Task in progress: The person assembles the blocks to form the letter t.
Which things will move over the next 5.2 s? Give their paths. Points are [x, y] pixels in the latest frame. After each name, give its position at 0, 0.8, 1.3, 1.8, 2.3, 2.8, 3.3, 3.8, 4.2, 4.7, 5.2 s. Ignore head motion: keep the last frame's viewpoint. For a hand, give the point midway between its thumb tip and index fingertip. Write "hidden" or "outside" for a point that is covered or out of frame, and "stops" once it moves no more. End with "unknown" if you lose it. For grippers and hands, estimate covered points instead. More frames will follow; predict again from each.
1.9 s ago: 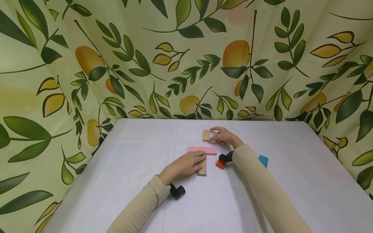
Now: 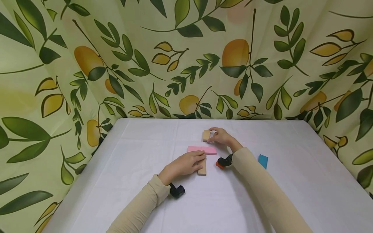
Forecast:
right hand: [210, 136] [209, 137] [208, 139] [208, 140] stops

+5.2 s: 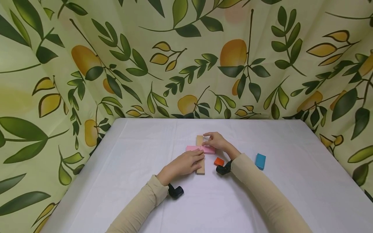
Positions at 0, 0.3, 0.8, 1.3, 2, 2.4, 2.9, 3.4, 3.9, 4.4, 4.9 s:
right hand: [205, 140] [206, 142] [210, 144] [211, 147] [215, 154] [216, 156] [218, 160] [221, 163] [221, 165] stops

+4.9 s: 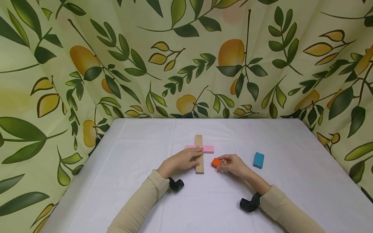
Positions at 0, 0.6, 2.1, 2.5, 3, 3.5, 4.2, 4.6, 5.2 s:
small orange block: [216, 163] [215, 167] [210, 176] [207, 177] [206, 178] stops
right hand: [218, 166] [217, 169] [212, 179] [209, 181] [208, 181] [207, 183] [206, 182] [206, 182] [210, 180]

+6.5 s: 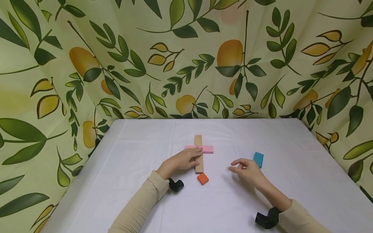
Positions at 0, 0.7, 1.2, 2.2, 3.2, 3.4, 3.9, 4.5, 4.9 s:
blue block: [258, 159] [258, 159] [258, 159] [258, 159] [257, 160] [257, 159] [255, 160] [249, 162] [245, 163]
right hand: [233, 168] [249, 162] [258, 160] [265, 160] [264, 162] [264, 162] [261, 162] [255, 164] [250, 165]

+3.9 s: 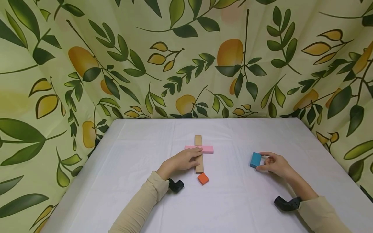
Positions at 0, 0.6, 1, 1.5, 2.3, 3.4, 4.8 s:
blue block: [255, 161] [249, 162] [245, 163] [240, 165] [235, 169] [228, 175] [220, 179]
right hand: [261, 162] [255, 164] [250, 165] [245, 167] [239, 171] [233, 177] [225, 181]

